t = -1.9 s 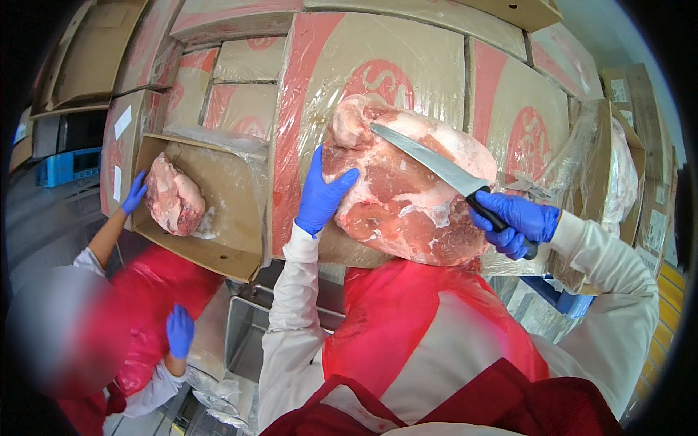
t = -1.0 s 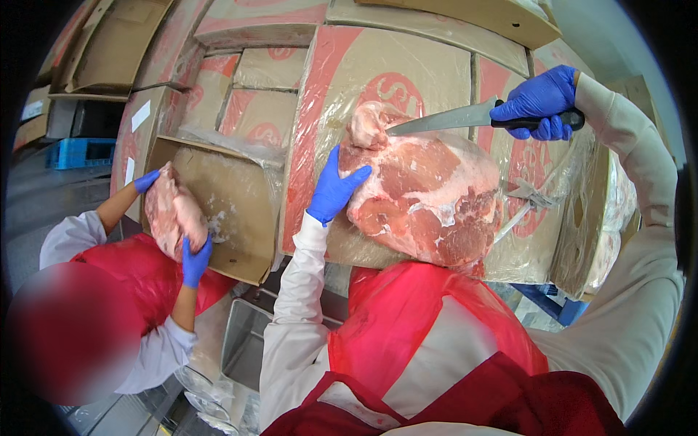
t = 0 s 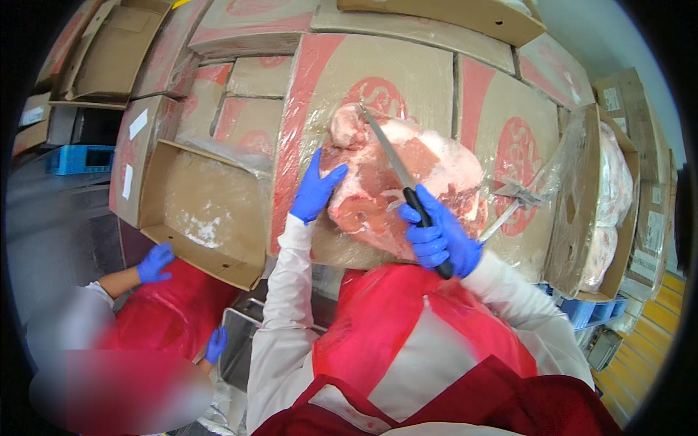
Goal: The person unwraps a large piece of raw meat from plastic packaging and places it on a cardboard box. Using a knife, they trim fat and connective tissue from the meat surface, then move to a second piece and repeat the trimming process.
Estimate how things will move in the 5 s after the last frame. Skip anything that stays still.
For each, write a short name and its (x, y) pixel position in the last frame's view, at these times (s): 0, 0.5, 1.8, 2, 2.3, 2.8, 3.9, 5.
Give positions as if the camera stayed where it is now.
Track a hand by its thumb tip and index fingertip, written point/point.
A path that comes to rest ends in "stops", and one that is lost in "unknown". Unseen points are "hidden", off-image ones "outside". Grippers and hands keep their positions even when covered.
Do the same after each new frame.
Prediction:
large raw pork leg: (401, 183) (403, 184) (399, 189) (399, 189) (401, 186) (403, 187) (394, 165) (397, 169)
black-handled butcher knife: (406, 183) (455, 120) (471, 162) (460, 172) (455, 176) (452, 128) (438, 183) (407, 208)
left hand: (345, 168)/(322, 148) (347, 166)/(328, 144) (322, 225)/(325, 227) (328, 211)/(324, 203) (347, 205)/(327, 191) (348, 211)/(325, 190) (346, 207)/(318, 166) (352, 199)/(324, 152)
right hand: (424, 191)/(422, 221) (457, 124)/(497, 149) (469, 184)/(470, 197) (464, 207)/(458, 198) (475, 207)/(469, 195) (482, 150)/(488, 154) (458, 209)/(455, 194) (431, 244)/(437, 239)

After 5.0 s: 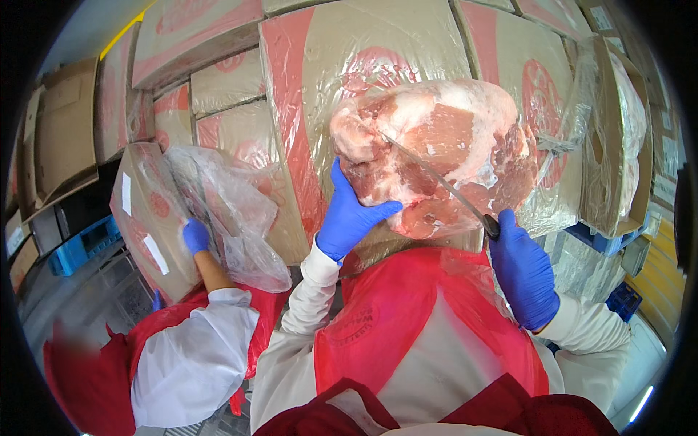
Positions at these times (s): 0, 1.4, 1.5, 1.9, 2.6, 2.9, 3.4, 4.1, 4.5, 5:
large raw pork leg: (436, 155) (439, 157) (439, 157) (439, 162) (444, 174) (444, 180) (443, 184) (455, 200) (454, 195) (448, 192)
black-handled butcher knife: (464, 202) (487, 182) (481, 186) (460, 202) (469, 215) (457, 222) (441, 210) (486, 210) (497, 201) (482, 214)
left hand: (400, 205)/(343, 155) (394, 202)/(344, 152) (394, 201)/(344, 152) (389, 196)/(343, 145) (382, 193)/(343, 159) (394, 198)/(343, 156) (398, 201)/(354, 156) (422, 93)/(420, 83) (406, 101)/(398, 92) (343, 158)/(311, 128)
right hand: (498, 237)/(503, 231) (509, 208)/(524, 199) (505, 212)/(522, 203) (497, 236)/(499, 235) (493, 235)/(466, 237) (475, 245)/(455, 233) (435, 245)/(439, 224) (479, 241)/(478, 222) (490, 233)/(494, 203) (498, 245)/(491, 200)

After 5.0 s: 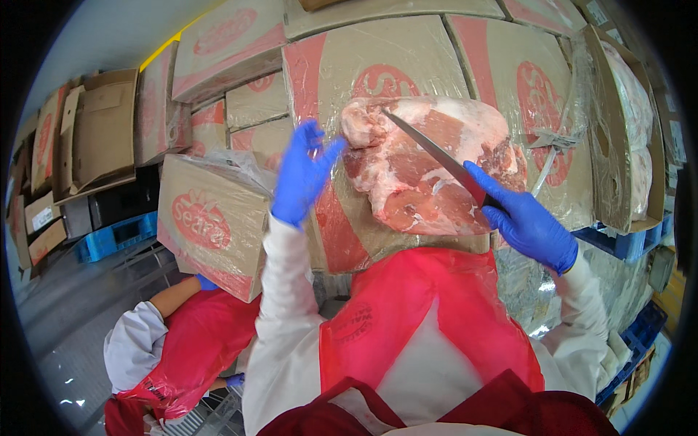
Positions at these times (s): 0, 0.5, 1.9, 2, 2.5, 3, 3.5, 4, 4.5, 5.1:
black-handled butcher knife: (469, 183) (478, 164) (462, 161) (470, 148) (473, 161) (454, 140) (437, 102) (420, 192) (444, 223) (449, 212)
left hand: (345, 143)/(322, 123) (388, 179)/(348, 150) (384, 175)/(356, 148) (383, 175)/(356, 148) (384, 182)/(347, 154) (485, 145)/(457, 100) (452, 104)/(445, 100) (443, 201)/(431, 174) (448, 216)/(446, 202) (436, 202)/(445, 186)
right hand: (491, 215)/(475, 167) (509, 182)/(476, 144) (505, 184)/(446, 152) (512, 165)/(450, 137) (498, 183)/(460, 137) (506, 170)/(460, 119) (567, 15)/(558, 60) (531, 301)/(535, 262) (495, 330)/(505, 316) (463, 307)/(468, 292)

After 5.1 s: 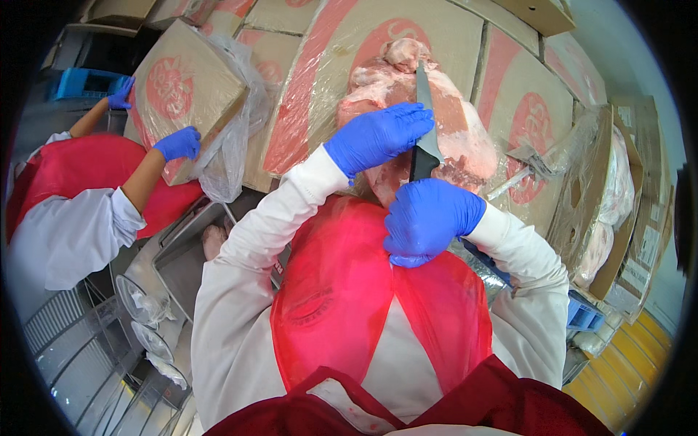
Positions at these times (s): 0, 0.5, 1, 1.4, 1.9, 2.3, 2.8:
large raw pork leg: (416, 131) (418, 136) (416, 127) (420, 114) (427, 88) (415, 127) (441, 116)
black-handled butcher knife: (424, 144) (506, 132) (509, 117) (506, 108) (488, 67) (529, 138) (548, 186)
left hand: (413, 137)/(430, 124) (417, 52)/(419, 41) (412, 55)/(409, 53) (404, 38)/(401, 35) (328, 103)/(322, 78) (378, 132)/(371, 114) (386, 123)/(369, 104)
right hand: (398, 254)/(410, 238) (484, 257)/(525, 240) (541, 228)/(531, 220) (547, 209)/(536, 203) (590, 132)/(575, 142) (497, 128)/(497, 117) (509, 141)/(499, 129)

